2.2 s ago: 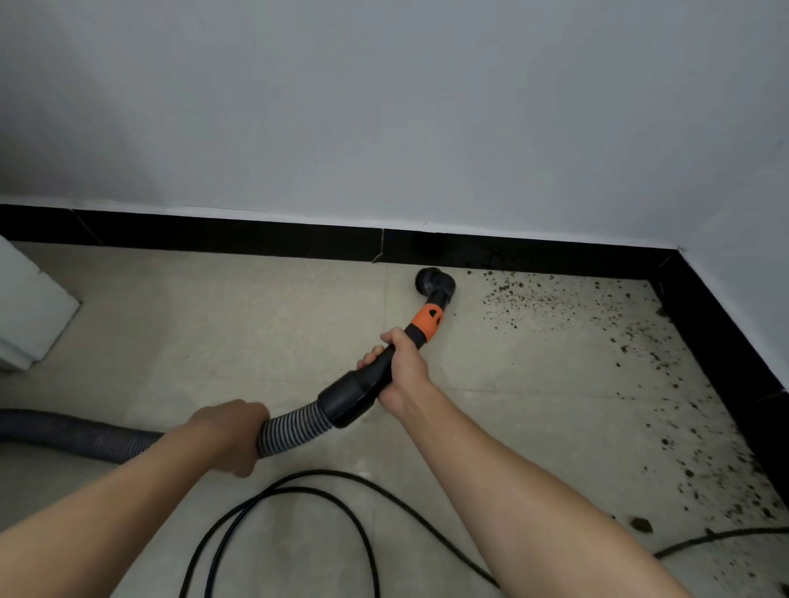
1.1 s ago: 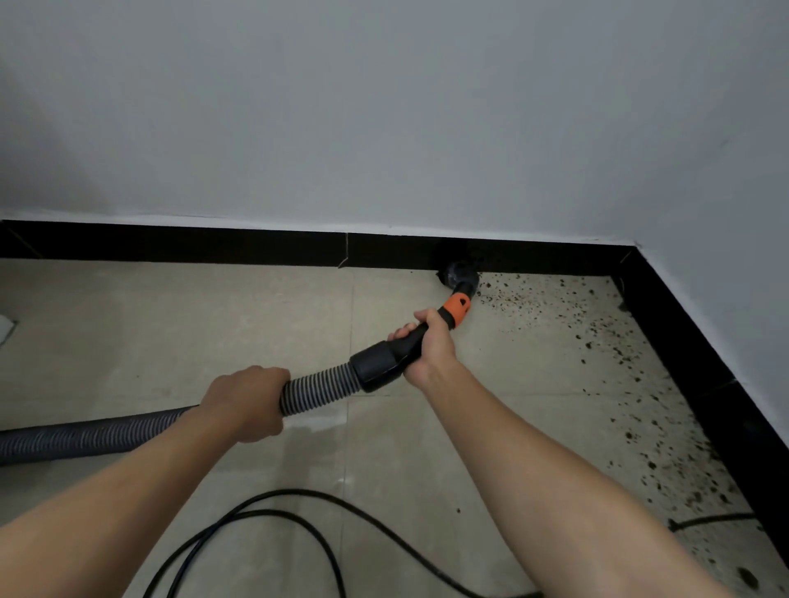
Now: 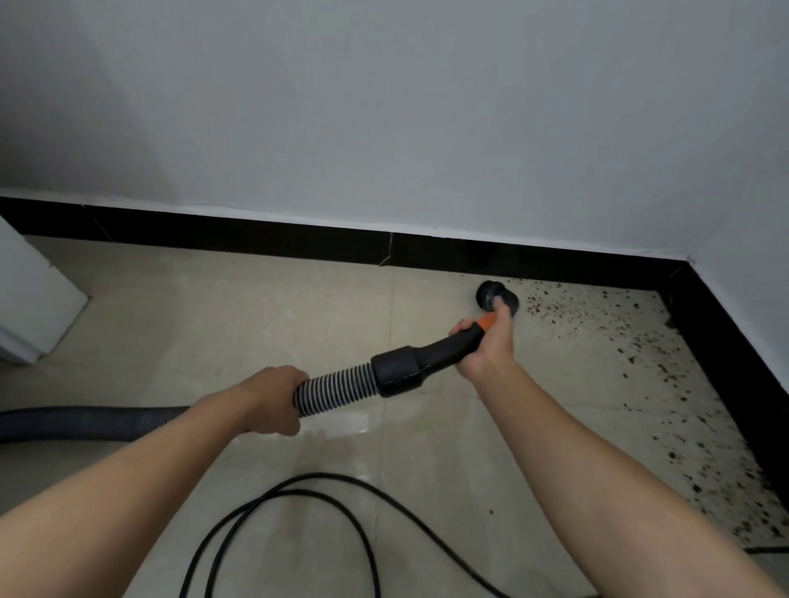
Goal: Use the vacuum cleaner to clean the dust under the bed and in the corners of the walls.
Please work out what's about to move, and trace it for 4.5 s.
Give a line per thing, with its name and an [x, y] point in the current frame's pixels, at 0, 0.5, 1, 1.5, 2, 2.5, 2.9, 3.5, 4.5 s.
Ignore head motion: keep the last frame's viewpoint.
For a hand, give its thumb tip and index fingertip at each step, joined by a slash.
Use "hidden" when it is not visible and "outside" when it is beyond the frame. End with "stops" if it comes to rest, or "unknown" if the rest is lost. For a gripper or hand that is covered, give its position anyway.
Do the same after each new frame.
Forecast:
black and orange vacuum wand with hose: [433, 358] [381, 418] [421, 403] [382, 367] [478, 418] [488, 368] [476, 359] [473, 352] [444, 454]
left hand: [293, 422]/[305, 404] [220, 489]/[245, 469] [267, 452]/[284, 434] [258, 458]/[269, 437] [351, 402]/[356, 392] [368, 398]/[374, 384] [366, 437]/[372, 408] [355, 418]/[359, 394] [313, 474]/[331, 447]
right hand: [484, 294]/[473, 313] [447, 351]/[431, 358] [484, 348]/[469, 361] [420, 294]/[409, 307] [558, 385]/[542, 396] [542, 318]/[527, 328] [513, 297]/[501, 309] [510, 300]/[498, 311] [532, 417]/[509, 425]

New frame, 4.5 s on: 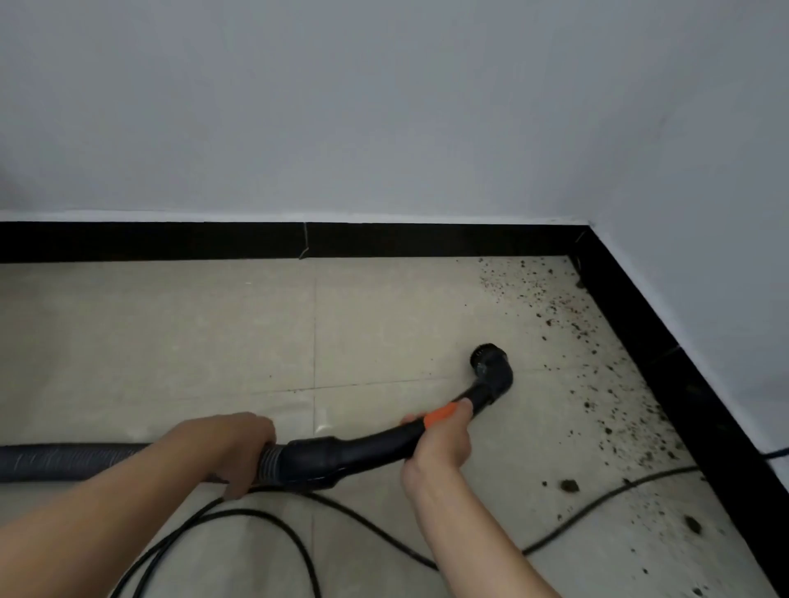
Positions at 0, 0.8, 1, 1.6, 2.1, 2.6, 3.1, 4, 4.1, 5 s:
black and orange vacuum wand with hose: [372, 450] [303, 486] [302, 436] [372, 408] [366, 425] [326, 435] [194, 490] [433, 325] [441, 324] [406, 326]
left hand: [230, 499]/[254, 464] [121, 555]/[168, 517] [139, 514]/[176, 479] [253, 437]/[268, 423] [255, 410]/[273, 406] [202, 443]/[225, 441] outside/[37, 536] [367, 379]/[369, 362] [370, 370]/[374, 355] [358, 409]/[357, 391]
right hand: [455, 398]/[434, 410] [398, 422]/[369, 435] [392, 375]/[362, 390] [454, 359]/[428, 369] [450, 399]/[430, 403] [414, 397]/[390, 410] [291, 410]/[264, 435] [464, 275]/[463, 289] [472, 279]/[470, 291] [424, 269]/[425, 281]

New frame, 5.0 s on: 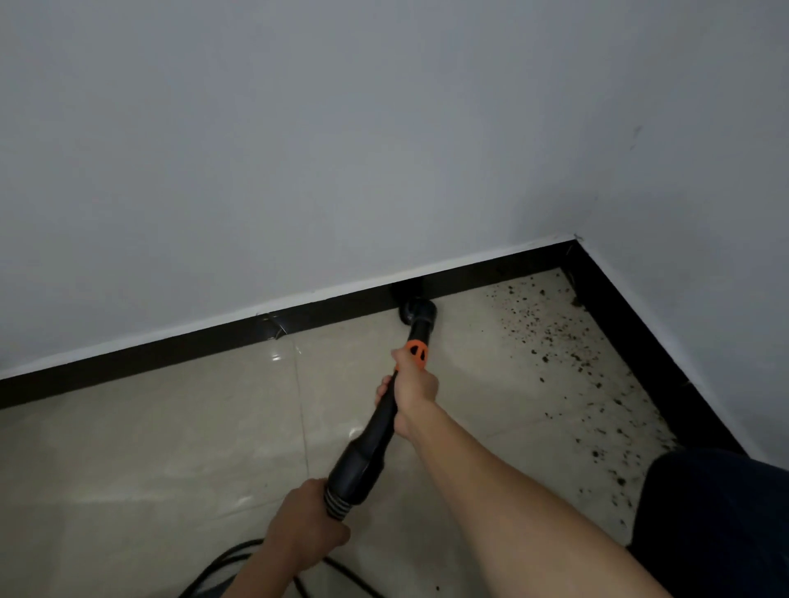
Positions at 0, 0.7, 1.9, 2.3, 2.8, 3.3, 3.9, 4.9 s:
black and orange vacuum wand with hose: [378, 429] [382, 436] [443, 430] [456, 373] [431, 408] [401, 458] [365, 494] [342, 464]
left hand: [340, 536]/[337, 513] [324, 488]/[325, 465] [367, 458]/[375, 436] [397, 423]/[399, 400] [388, 490]/[391, 448] [320, 517]/[336, 474] [275, 499]/[308, 476] [271, 536]/[292, 491]
right hand: [389, 358]/[392, 371] [420, 382]/[415, 395] [483, 386]/[481, 399] [483, 323]/[481, 333] [449, 341]/[449, 353] [438, 404]/[432, 419] [407, 458]/[397, 467] [389, 404]/[381, 419]

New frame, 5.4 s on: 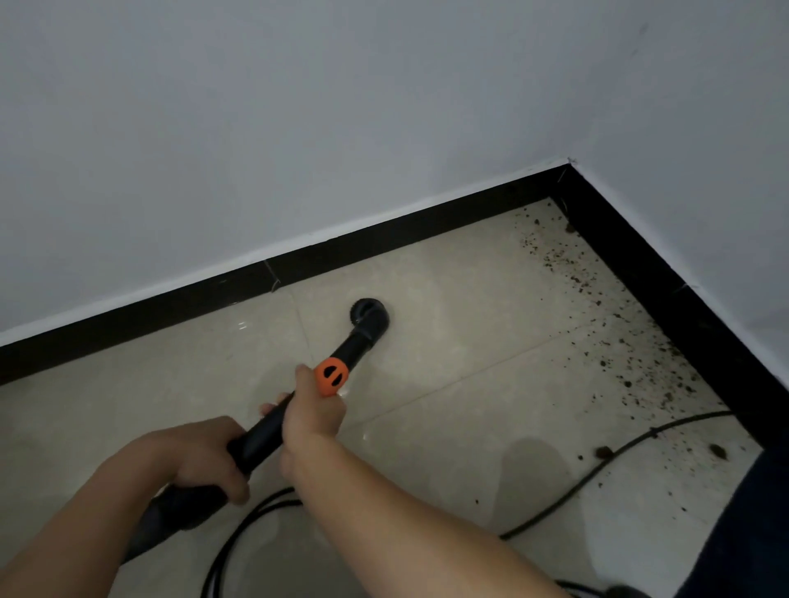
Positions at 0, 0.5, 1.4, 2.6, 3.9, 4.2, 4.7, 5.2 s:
black and orange vacuum wand with hose: [265, 436] [446, 412] [527, 326] [521, 255] [529, 278] [512, 329] [511, 263] [527, 258]
left hand: [244, 507]/[244, 475] [395, 458]/[395, 415] [463, 398]/[460, 372] [465, 300]/[452, 273] [483, 346]/[475, 332] [480, 425]/[464, 384] [441, 315]/[436, 290] [461, 314]/[454, 291]
right hand: [296, 373]/[290, 386] [486, 365]/[481, 381] [546, 270]/[547, 281] [546, 212]/[545, 224] [551, 226]/[548, 240] [518, 263]/[515, 274] [532, 222]/[528, 234] [548, 215]/[545, 228]

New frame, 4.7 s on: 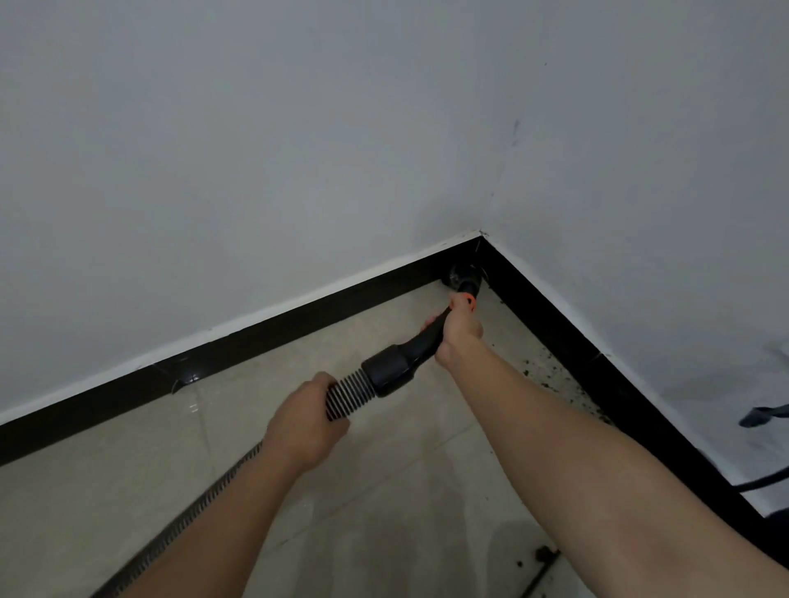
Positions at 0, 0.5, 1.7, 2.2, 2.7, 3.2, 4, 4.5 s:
black and orange vacuum wand with hose: [420, 346] [437, 339] [402, 363] [415, 336] [406, 382] [459, 410] [519, 316] [465, 357]
left hand: [346, 413]/[340, 384] [369, 409]/[361, 383] [371, 477]/[363, 461] [416, 481]/[398, 453] [369, 528]/[362, 490] [438, 316]/[426, 344] [553, 206]/[521, 223] [496, 301]/[479, 302]
right hand: [442, 300]/[440, 312] [457, 291]/[456, 304] [398, 329]/[401, 326] [397, 308]/[402, 306] [391, 358]/[397, 363] [428, 439]/[437, 433] [595, 572]/[590, 473] [484, 492]/[518, 446]

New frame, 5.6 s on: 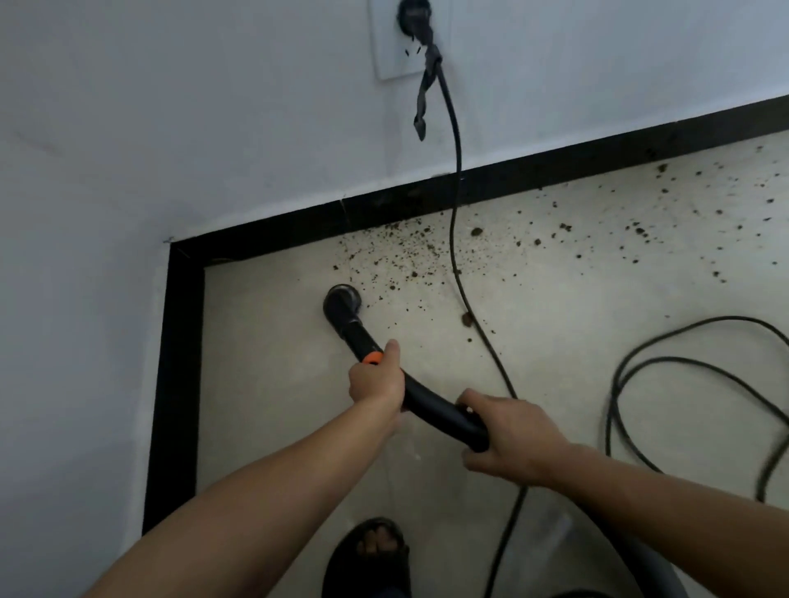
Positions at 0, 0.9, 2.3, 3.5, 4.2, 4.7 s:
black and orange vacuum wand with hose: [417, 399] [485, 456] [384, 329] [363, 382] [421, 333] [316, 335]
left hand: [391, 338]/[387, 363] [470, 388]/[453, 408] [357, 271]/[357, 295] [330, 322]/[335, 343] [408, 276]/[397, 294] [284, 292]/[284, 319]
right hand: [465, 457]/[463, 418] [526, 525]/[532, 493] [417, 367]/[421, 346] [392, 419]/[397, 398] [441, 382]/[449, 362] [351, 367]/[350, 344]

